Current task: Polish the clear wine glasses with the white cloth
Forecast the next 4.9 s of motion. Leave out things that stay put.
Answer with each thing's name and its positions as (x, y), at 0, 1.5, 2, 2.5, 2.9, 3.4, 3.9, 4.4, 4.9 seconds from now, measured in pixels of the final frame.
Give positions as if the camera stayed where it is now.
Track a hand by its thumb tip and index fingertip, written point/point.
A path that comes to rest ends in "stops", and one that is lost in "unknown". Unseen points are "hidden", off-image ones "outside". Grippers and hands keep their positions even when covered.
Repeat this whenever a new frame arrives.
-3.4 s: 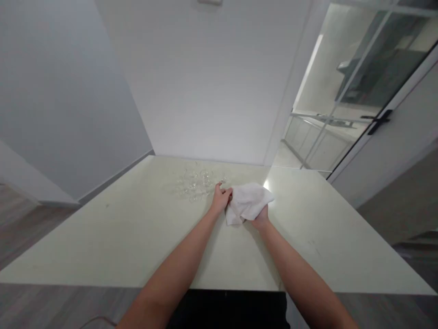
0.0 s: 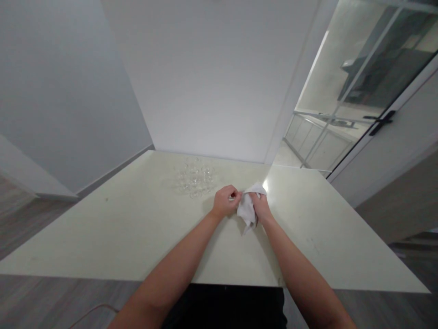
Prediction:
white cloth: (248, 207) (249, 193) (248, 194) (251, 195) (250, 201) (253, 194) (253, 197) (253, 196) (246, 201)
left hand: (240, 193)/(237, 199) (237, 187)/(237, 187) unknown
right hand: (248, 193)/(249, 191) (241, 200)/(245, 193) (240, 201)/(244, 194) (243, 197)/(245, 193) (257, 189)/(254, 188) (250, 193)/(252, 190) (257, 189)/(259, 187) (253, 190)/(255, 188) (248, 194)/(251, 190)

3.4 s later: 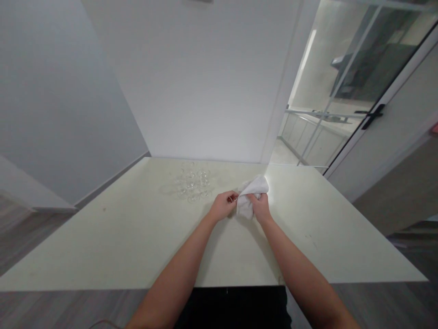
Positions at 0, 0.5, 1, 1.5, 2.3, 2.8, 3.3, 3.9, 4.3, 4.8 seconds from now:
white cloth: (250, 195) (251, 198) (251, 197) (244, 202) (246, 200) (246, 199) (240, 203) (241, 213) stops
left hand: (237, 202)/(239, 203) (240, 202)/(241, 200) (240, 207)/(241, 206) (228, 186)/(233, 197) (236, 195)/(233, 190) (236, 195)/(233, 193) (230, 194)/(226, 197) (226, 188)/(226, 188) stops
right hand: (247, 193)/(249, 191) (254, 189)/(256, 188) (250, 191)/(252, 189) (245, 195)/(248, 191) (248, 192)/(250, 189) (245, 194)/(249, 189) (236, 205)/(239, 195) (237, 207)/(237, 205) stops

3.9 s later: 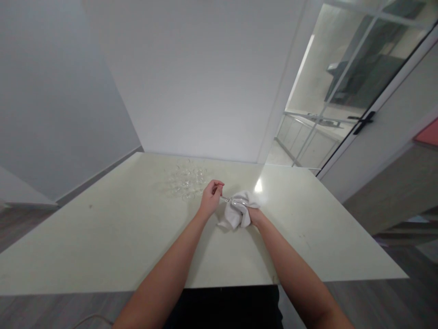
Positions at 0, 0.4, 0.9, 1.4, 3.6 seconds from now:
white cloth: (237, 212) (240, 209) (239, 210) (240, 211) (245, 199)
right hand: (233, 206)/(233, 204) (234, 203)/(234, 202) (234, 205)/(233, 202) (234, 206)/(233, 204) (251, 190)/(244, 189)

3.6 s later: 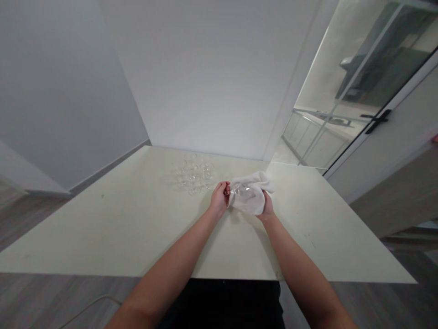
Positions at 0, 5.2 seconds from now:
white cloth: (251, 196) (240, 211)
clear wine glass: (243, 192) (278, 182)
left hand: (228, 182)/(230, 185) (248, 173)/(243, 165)
right hand: (257, 187)/(250, 186) (237, 196)/(234, 194)

